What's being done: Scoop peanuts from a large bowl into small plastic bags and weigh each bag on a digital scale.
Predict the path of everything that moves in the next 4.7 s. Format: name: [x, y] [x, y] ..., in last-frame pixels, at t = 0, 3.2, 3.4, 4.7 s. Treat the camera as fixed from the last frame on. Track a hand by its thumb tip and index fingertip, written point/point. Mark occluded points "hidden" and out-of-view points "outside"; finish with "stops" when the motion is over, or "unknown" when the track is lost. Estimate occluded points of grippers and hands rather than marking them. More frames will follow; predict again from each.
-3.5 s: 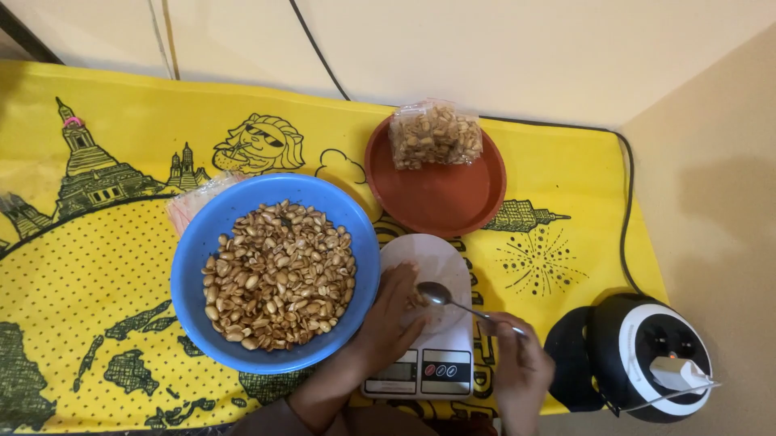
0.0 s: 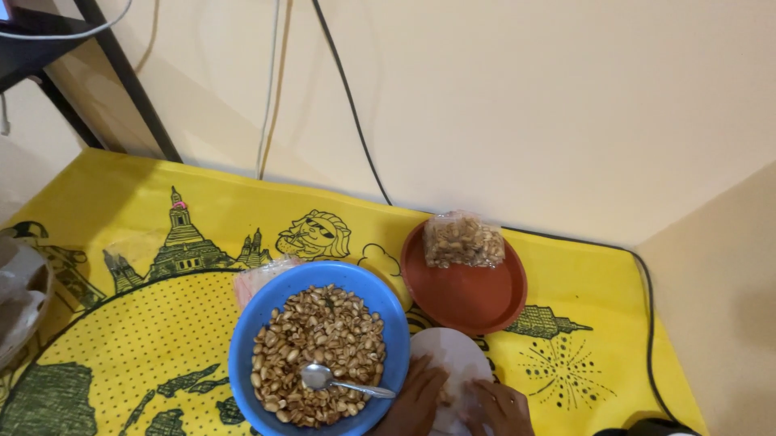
small clear plastic peanut bag: [452, 397] outside [463, 426] [461, 400]
left hand: [433, 396]/[446, 375] [458, 417]/outside [455, 408]/[447, 425] [464, 421]/[451, 387]
right hand: [464, 411]/[469, 382] outside outside/[472, 416] [462, 421]/[471, 400]

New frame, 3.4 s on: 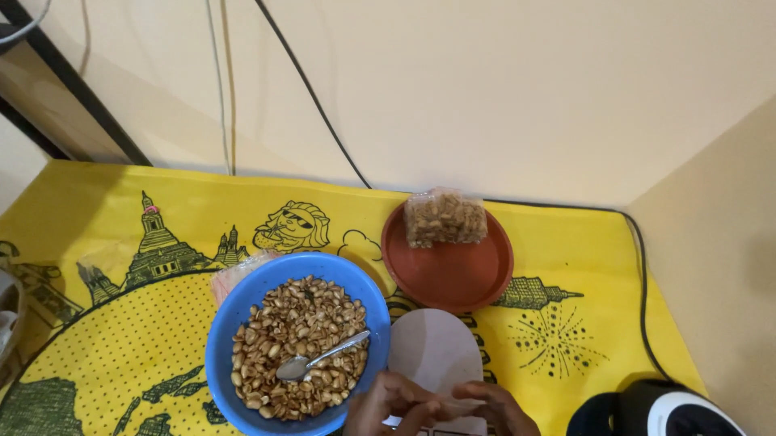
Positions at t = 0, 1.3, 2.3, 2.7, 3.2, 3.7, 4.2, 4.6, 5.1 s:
small clear plastic peanut bag: [444, 409] [445, 381] [441, 370] [437, 369] [436, 367] [436, 367] [477, 230] [459, 224] [449, 227]
left hand: [434, 392]/[427, 410] [451, 402]/[438, 369] [446, 401]/[428, 361] [439, 394]/[429, 364] [440, 388]/[429, 369] [438, 391]/[427, 367] [307, 375]/[309, 366] [194, 328]/[198, 313] [248, 294]/[239, 283]
right hand: [471, 426]/[462, 395] [452, 401]/[460, 380] [448, 394]/[460, 366] [445, 389]/[455, 371] [445, 391]/[451, 369] [446, 393]/[452, 368] [489, 240]/[500, 219] [480, 218]/[491, 212] [377, 363]/[377, 347]

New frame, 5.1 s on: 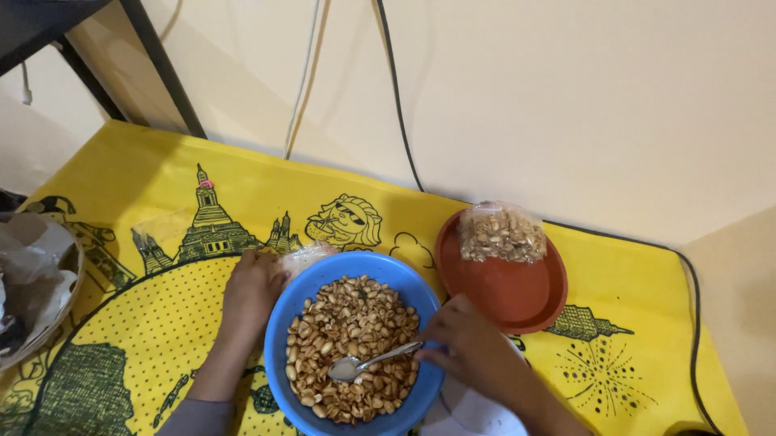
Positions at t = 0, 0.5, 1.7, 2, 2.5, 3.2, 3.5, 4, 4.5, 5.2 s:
metal spoon: [371, 360] [368, 360] hidden hidden hidden [379, 398] [375, 397] [390, 387] [390, 391] hidden
small clear plastic peanut bag: hidden hidden [366, 304] [379, 313] [373, 320] [390, 331] [390, 332] [394, 331] [394, 331] [372, 333]
left hand: [285, 270]/[276, 258] [281, 273]/[276, 259] [349, 340]/[338, 331] [385, 358]/[374, 334] [386, 364]/[378, 341] [372, 365]/[375, 353] [381, 372]/[373, 341] [381, 374]/[373, 334] [380, 367]/[371, 341] [371, 363]/[372, 333]
right hand: [415, 359]/[415, 343] [406, 355]/[411, 348] [400, 361]/[382, 353] [394, 361]/[378, 336] [389, 358]/[379, 347] [376, 365]/[375, 365] [379, 358]/[372, 358] [384, 357]/[384, 364] [384, 358]/[377, 362] [388, 350]/[388, 359]

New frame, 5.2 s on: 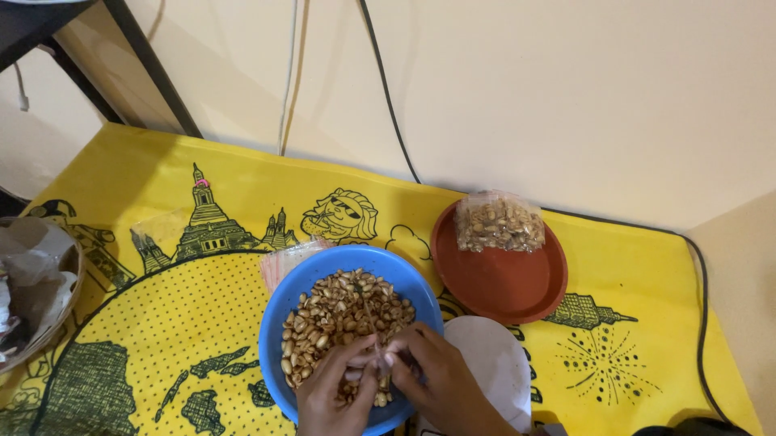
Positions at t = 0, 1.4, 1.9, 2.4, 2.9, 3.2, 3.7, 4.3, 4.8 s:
metal spoon: hidden hidden hidden hidden hidden hidden [441, 330] [415, 353] [426, 311]
small clear plastic peanut bag: [373, 335] [370, 350] [369, 352] [352, 356] [397, 355] [388, 354] [368, 339] [387, 367] [340, 343]
right hand: [390, 353]/[391, 361] [397, 354]/[396, 346] [396, 352]/[394, 351] [390, 350]/[412, 357] [405, 352]/[407, 358] [409, 351]/[401, 336] [490, 336]/[492, 299] [428, 350]/[414, 340] [456, 306]/[447, 301]

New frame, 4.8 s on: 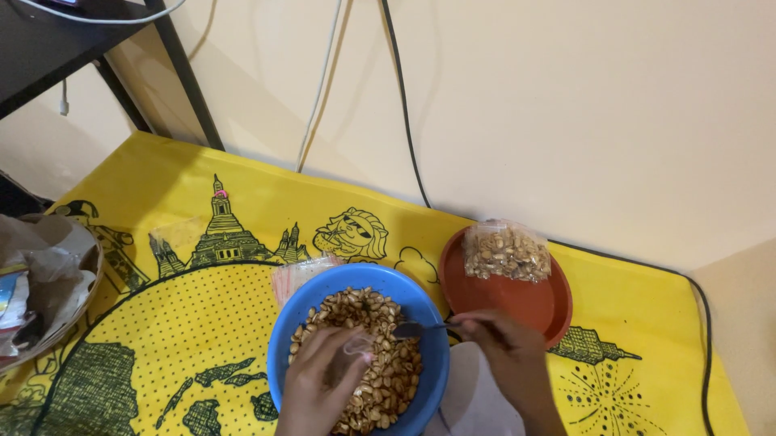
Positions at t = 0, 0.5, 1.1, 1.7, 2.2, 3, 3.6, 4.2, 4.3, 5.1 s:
metal spoon: [436, 327] [420, 326] [436, 326] [425, 328] [409, 335] [418, 344] [407, 341] [441, 327] [446, 324] [439, 361]
small clear plastic peanut bag: [352, 352] [339, 342] [352, 348] [352, 345] [337, 341] [370, 353] [339, 340] [352, 346] [360, 351] [395, 377]
left hand: [367, 360]/[361, 328] [360, 356]/[337, 305] [366, 358]/[357, 321] [367, 357]/[353, 315] [354, 349]/[340, 312] [383, 364]/[372, 322] [358, 347]/[341, 311] [371, 355]/[359, 318] [378, 361]/[367, 322] [402, 397]/[406, 335]
right hand: [466, 324]/[457, 318] [426, 327]/[414, 323] [468, 308]/[457, 305] [469, 332]/[457, 322] [421, 325]/[412, 329] [450, 344]/[438, 337] [417, 330]/[410, 337] [476, 309]/[462, 318] [483, 309]/[467, 317] [463, 357]/[453, 351]

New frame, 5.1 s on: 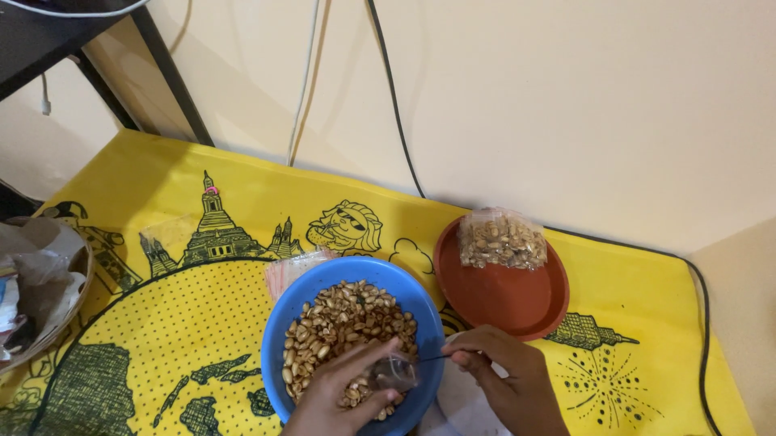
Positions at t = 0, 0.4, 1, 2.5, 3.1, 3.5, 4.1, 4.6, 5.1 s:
metal spoon: [430, 358] [431, 373] [439, 362] [436, 320] [443, 300] [392, 330] [428, 314] [423, 322] [443, 307]
small clear plastic peanut bag: [388, 375] [385, 390] [384, 385] [351, 348] [359, 359] [318, 349] [337, 347] [372, 361] [335, 355]
left hand: [395, 396]/[398, 332] [393, 393]/[412, 375] [378, 364]/[402, 356] [330, 326]/[359, 311] [335, 333]/[372, 322] [291, 328]/[318, 307] [316, 326]/[343, 311] [359, 335]/[392, 343] [309, 328]/[341, 311]
right hand: [455, 354]/[445, 348] [458, 364]/[445, 366] [483, 356]/[467, 353] [481, 304]/[466, 307] [485, 298]/[472, 295] [400, 315]/[394, 321] [462, 290]/[450, 302] [460, 312]/[447, 314] [491, 294]/[477, 298]

